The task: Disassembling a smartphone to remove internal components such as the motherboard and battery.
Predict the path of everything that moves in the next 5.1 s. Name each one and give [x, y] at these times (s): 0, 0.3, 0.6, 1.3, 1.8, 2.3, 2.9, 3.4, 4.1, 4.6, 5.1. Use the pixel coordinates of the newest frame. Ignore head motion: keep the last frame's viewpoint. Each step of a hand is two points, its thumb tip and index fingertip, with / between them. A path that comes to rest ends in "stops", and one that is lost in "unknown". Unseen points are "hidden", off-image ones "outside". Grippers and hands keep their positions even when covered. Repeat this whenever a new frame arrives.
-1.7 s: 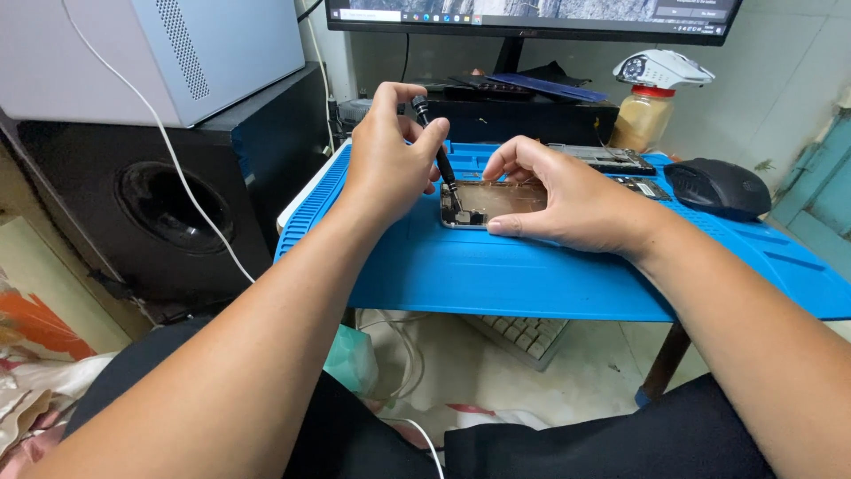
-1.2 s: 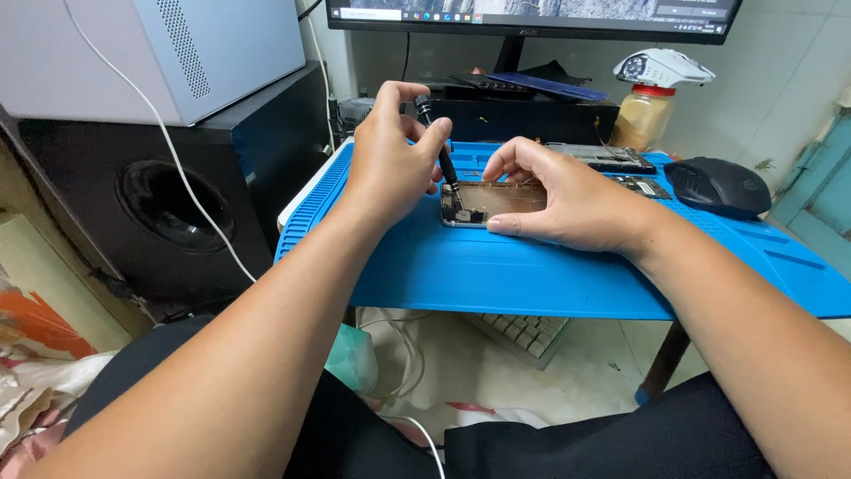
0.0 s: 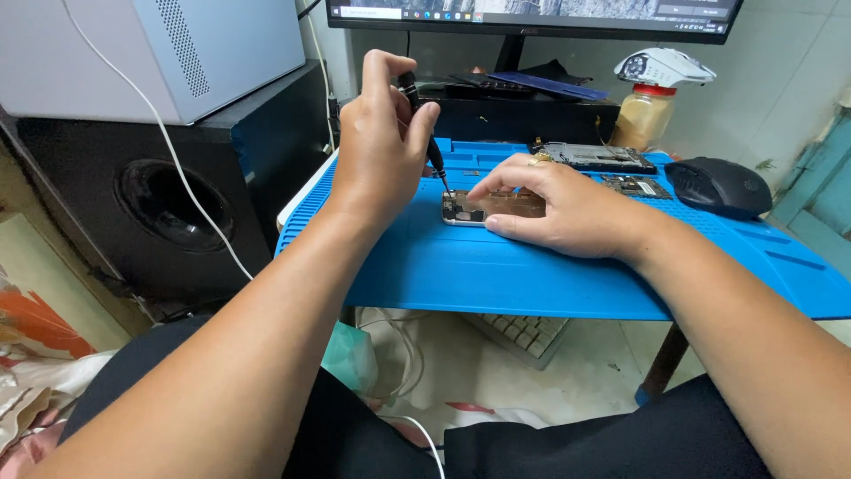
black precision screwdriver: [427, 136] [427, 137] [435, 151] [435, 152] [440, 144] [457, 148] [478, 140] [475, 141] [472, 140] [411, 117] [404, 116]
left hand: [433, 104]/[413, 69] [433, 103]/[413, 70] [441, 120]/[420, 92] [438, 119]/[420, 94] [444, 112]/[422, 85] [469, 117]/[456, 77] [480, 130]/[494, 63] [473, 131]/[489, 64] [480, 148]/[484, 64] [427, 116]/[390, 60] [425, 116]/[403, 105]
right hand: [488, 223]/[468, 201] [489, 223]/[465, 206] [489, 223]/[467, 201] [493, 226]/[477, 226] stops

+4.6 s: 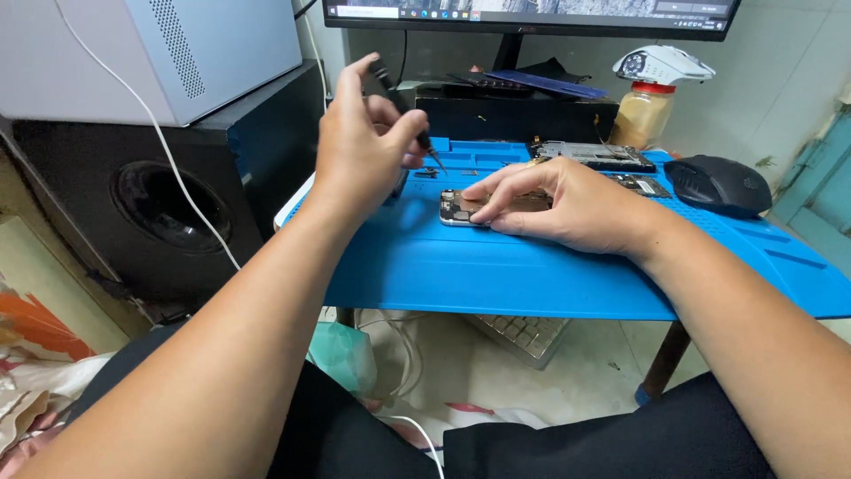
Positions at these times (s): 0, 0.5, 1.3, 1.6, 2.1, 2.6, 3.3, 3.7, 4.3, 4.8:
black precision screwdriver: [408, 117] [401, 116] [400, 103] [403, 100] [398, 98] [406, 108] [408, 108] [405, 107] [407, 103] [416, 103]
left hand: [424, 115]/[386, 59] [422, 115]/[400, 105] [420, 98]/[402, 94] [425, 100]/[407, 95] [417, 103]/[397, 88] [420, 113]/[404, 89] [421, 113]/[407, 85] [418, 111]/[404, 83] [420, 106]/[407, 83] [431, 107]/[418, 86]

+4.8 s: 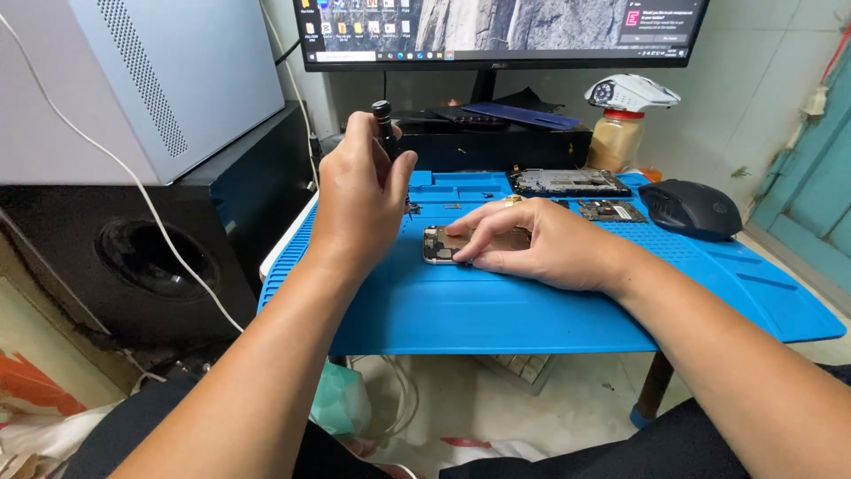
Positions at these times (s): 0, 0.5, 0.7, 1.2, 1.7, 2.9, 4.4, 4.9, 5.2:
black precision screwdriver: [391, 149] [390, 148] [387, 148] [382, 150] [402, 172] [422, 182] [399, 179] [410, 180] [414, 178]
gold smartphone rear housing: [507, 242] [506, 243] [504, 243] [504, 243] [499, 244] [502, 247] [487, 248] stops
left hand: [406, 152]/[392, 133] [405, 152]/[390, 130] [403, 150]/[389, 130] [398, 149]/[385, 130] [419, 166]/[385, 114] [437, 178]/[412, 123] [417, 182]/[398, 126] [432, 193]/[419, 123] [423, 179]/[421, 123]

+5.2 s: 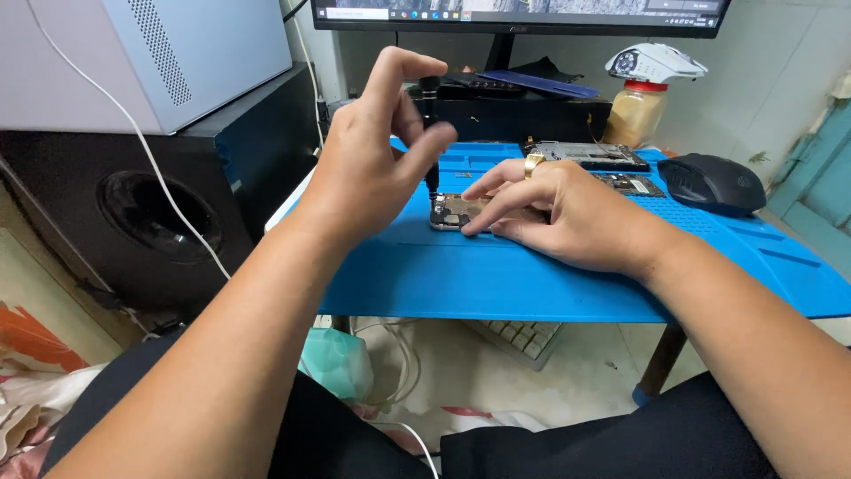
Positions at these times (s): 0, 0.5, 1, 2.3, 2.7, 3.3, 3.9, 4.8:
black precision screwdriver: [431, 133] [430, 132] [431, 133] [388, 121] [392, 124] [369, 112] [375, 122] [314, 100]
gold smartphone rear housing: [508, 213] [508, 213] [508, 214] [470, 205] [471, 205] [471, 207] [493, 211] [493, 211]
small silver and black phone component: [451, 220] [451, 220] [451, 220] [451, 220] [451, 220] [449, 211] [451, 205] [403, 152]
left hand: [441, 134]/[442, 72] [441, 129]/[438, 70] [442, 134]/[443, 68] [411, 113]/[386, 116] [418, 129]/[399, 130] [396, 111]/[379, 103] [398, 120]/[349, 57] [332, 86]/[266, 36]
right hand: [489, 224]/[463, 238] [489, 224]/[463, 239] [489, 224]/[463, 238] [449, 217]/[482, 226] [459, 220]/[469, 218] [466, 220]/[466, 211] [458, 189]/[465, 212] [408, 144]/[405, 131]

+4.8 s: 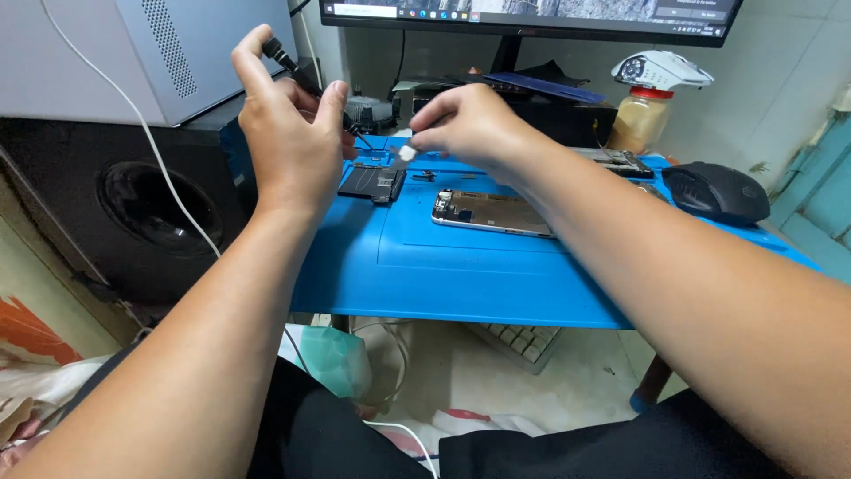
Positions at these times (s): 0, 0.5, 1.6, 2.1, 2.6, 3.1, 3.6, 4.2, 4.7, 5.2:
black precision screwdriver: [319, 96] [314, 95] [358, 116] [377, 121] hidden hidden hidden [418, 141] [425, 147] [455, 139]
gold smartphone rear housing: [504, 214] [504, 214] [510, 207] [505, 204] [505, 172] [523, 123] [539, 154] [523, 230] stops
small silver and black phone component: [407, 152] [377, 175] hidden hidden hidden hidden hidden hidden hidden hidden
left hand: [338, 83]/[273, 30] [334, 80]/[270, 29] [376, 109]/[339, 49] [392, 124]/[419, 98] [442, 151]/[431, 165] [465, 148]/[452, 166] [462, 136]/[465, 166] [435, 135]/[403, 77] [444, 143]/[416, 79] [461, 157]/[473, 68]
right hand: [413, 143]/[410, 131] [398, 142]/[401, 138] [534, 239]/[521, 180] [533, 238]/[514, 171] [550, 205]/[526, 110] [561, 103]/[548, 86] [561, 126]/[543, 127] [488, 196]/[480, 204] [484, 205]/[479, 213] [481, 202]/[475, 211]

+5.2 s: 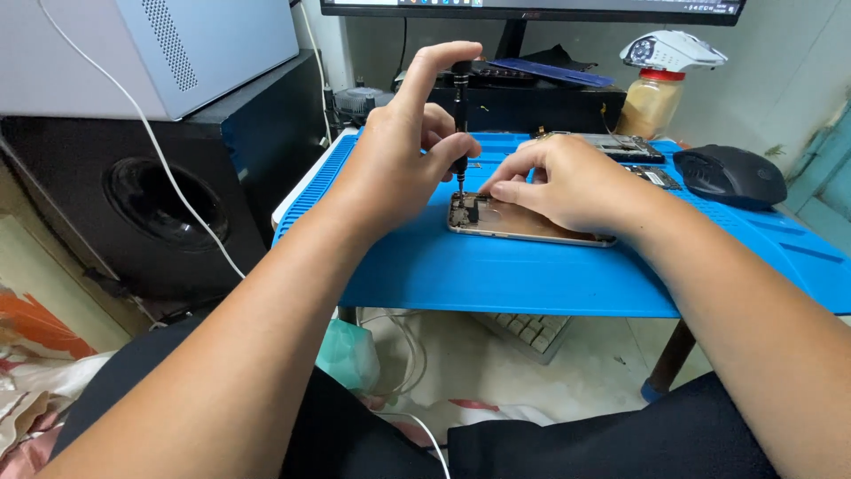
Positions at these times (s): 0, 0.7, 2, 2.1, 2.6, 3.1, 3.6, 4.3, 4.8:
black precision screwdriver: [460, 125] [458, 126] [417, 107] [421, 106] [374, 69] [362, 69] [360, 71] [396, 101] [420, 128]
gold smartphone rear housing: [528, 221] [509, 209] [510, 210] [509, 209] [503, 225] [520, 220] [520, 220] [520, 220] [538, 225]
tiny metal bracket: hidden hidden hidden hidden hidden [454, 201] [445, 176] stops
left hand: [466, 143]/[477, 51] [465, 136]/[477, 49] [435, 120]/[420, 112] [437, 119]/[425, 113] [398, 77]/[381, 66] [386, 77]/[370, 64] [385, 78]/[369, 64] [414, 103]/[397, 81] [452, 123]/[407, 124]
right hand: [488, 189]/[481, 199] [460, 229]/[456, 203] [459, 231]/[453, 203] [459, 229]/[454, 202] [454, 210]/[459, 211] [456, 201]/[461, 210] [443, 174]/[448, 181] [519, 213]/[516, 186] [506, 238]/[502, 197]

